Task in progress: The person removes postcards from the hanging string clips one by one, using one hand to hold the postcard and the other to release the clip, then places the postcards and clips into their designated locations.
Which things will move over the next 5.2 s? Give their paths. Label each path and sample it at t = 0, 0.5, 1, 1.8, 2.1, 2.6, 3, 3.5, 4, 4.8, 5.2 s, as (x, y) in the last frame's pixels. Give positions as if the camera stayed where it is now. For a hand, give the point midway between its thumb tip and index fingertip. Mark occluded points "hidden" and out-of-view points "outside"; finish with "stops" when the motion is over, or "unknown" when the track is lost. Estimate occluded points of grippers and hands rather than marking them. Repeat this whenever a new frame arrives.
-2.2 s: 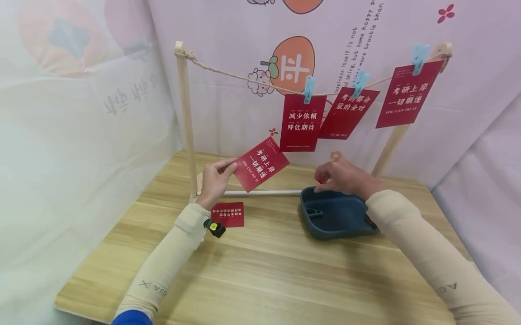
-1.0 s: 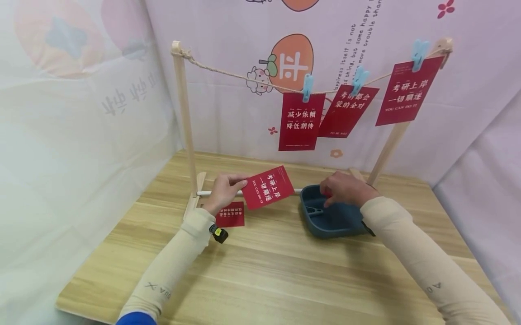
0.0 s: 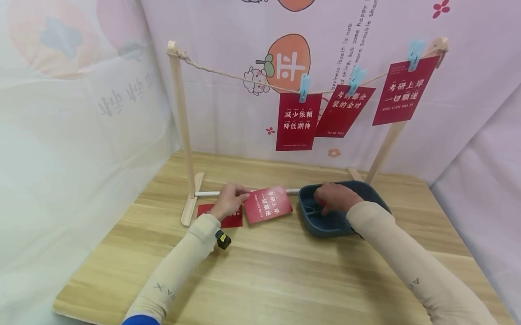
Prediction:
left hand: (256, 194) (257, 200) (258, 200) (262, 192) (266, 189) (270, 186) (271, 184) (271, 177) (272, 172) (278, 161) (280, 155)
right hand: (327, 211) (325, 213) (326, 213) (321, 203) (319, 198) (317, 190) (316, 180) (320, 167) (322, 159) (323, 142) (321, 132)

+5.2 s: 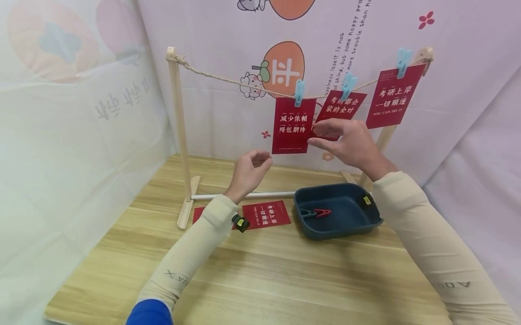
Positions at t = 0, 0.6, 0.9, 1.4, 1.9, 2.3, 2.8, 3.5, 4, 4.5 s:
light blue clothes clip: (300, 93) (300, 93) (300, 93) (300, 93) (300, 93) (301, 92) (301, 90) (299, 92) (304, 85) (304, 83)
left hand: (276, 157) (280, 147) stops
right hand: (316, 135) (314, 125) (314, 119) (315, 107) (313, 90) (307, 82) (304, 82) (302, 82) (309, 69) (311, 70)

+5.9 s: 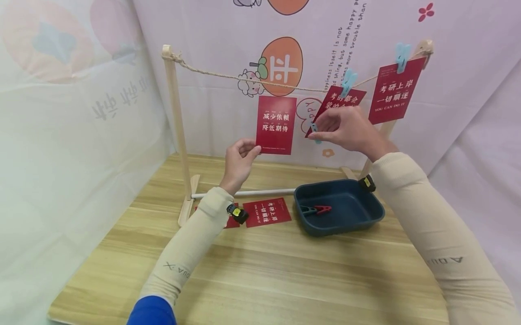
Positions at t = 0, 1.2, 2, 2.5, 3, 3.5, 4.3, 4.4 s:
red postcard reading 减少依赖 降低期待: (276, 125) (258, 132) (243, 143) (237, 150) (233, 154) (229, 159) (227, 167) (227, 169)
light blue clothes clip: (315, 133) (328, 157) (333, 177) (332, 187) (331, 196) hidden hidden hidden
left hand: (265, 145) (246, 151) (233, 160) (227, 166) (224, 169) (221, 172) (219, 177) (219, 177)
right hand: (319, 132) (331, 162) (335, 181) (335, 193) (332, 201) (334, 206) stops

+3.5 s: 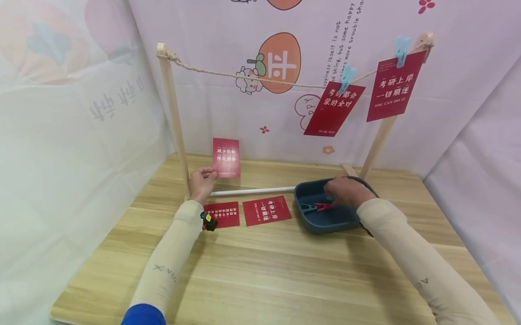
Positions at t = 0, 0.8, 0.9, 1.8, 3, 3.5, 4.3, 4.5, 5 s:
red postcard reading 减少依赖 降低期待: (226, 158) (224, 166) (224, 168) (223, 173) (218, 176) stops
left hand: (221, 171) (219, 176) (219, 176) (217, 185) (222, 178) (233, 167) (257, 157) (263, 155) (277, 149)
right hand: (334, 203) (335, 206) (334, 206) (333, 206) (327, 181) (328, 168) (333, 155) (335, 151) (342, 142)

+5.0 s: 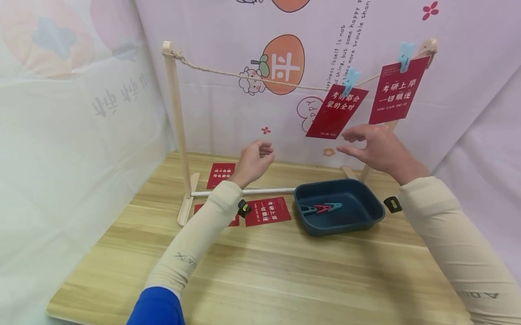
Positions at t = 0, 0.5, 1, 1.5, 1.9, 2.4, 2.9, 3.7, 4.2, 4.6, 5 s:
red postcard reading 考的都会 蒙的全对: (337, 112) (337, 112) (337, 112) (337, 112) (336, 112) (338, 113) (339, 112) (338, 113) (335, 115) (332, 118) (319, 119)
left hand: (279, 150) (291, 144) (304, 137) (315, 134) (317, 133) (317, 131) (317, 132) (317, 132) (314, 134) (313, 137) (305, 140)
right hand: (344, 144) (349, 132) (354, 117) (365, 101) (368, 86) (367, 73) (360, 72) (358, 70) (361, 58) (361, 65) (357, 81)

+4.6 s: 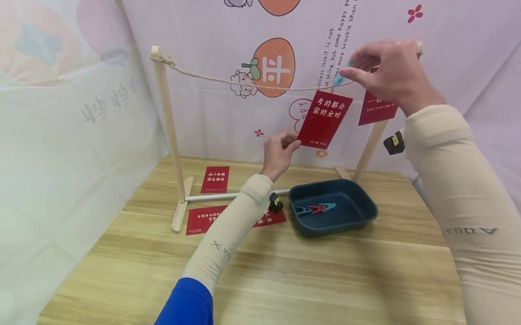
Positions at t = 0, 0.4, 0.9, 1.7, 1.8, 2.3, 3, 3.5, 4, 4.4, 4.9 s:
red postcard reading 考的都会 蒙的全对: (324, 119) (311, 120) (303, 121) (288, 124) (286, 125) (277, 128) (268, 135) (261, 143) (259, 151) (254, 157) (250, 163)
light blue clothes clip: (339, 79) (341, 90) (338, 105) (334, 137) (333, 140) (329, 155) (329, 167) (331, 181) (337, 190) hidden hidden
left hand: (306, 139) (298, 142) (292, 142) (280, 145) (279, 145) (270, 148) (261, 153) (256, 159) (254, 166) (250, 171) (246, 175)
right hand: (350, 67) (347, 83) (341, 103) (335, 139) (334, 143) (331, 159) (331, 175) (333, 186) (340, 195) (341, 200) (341, 202)

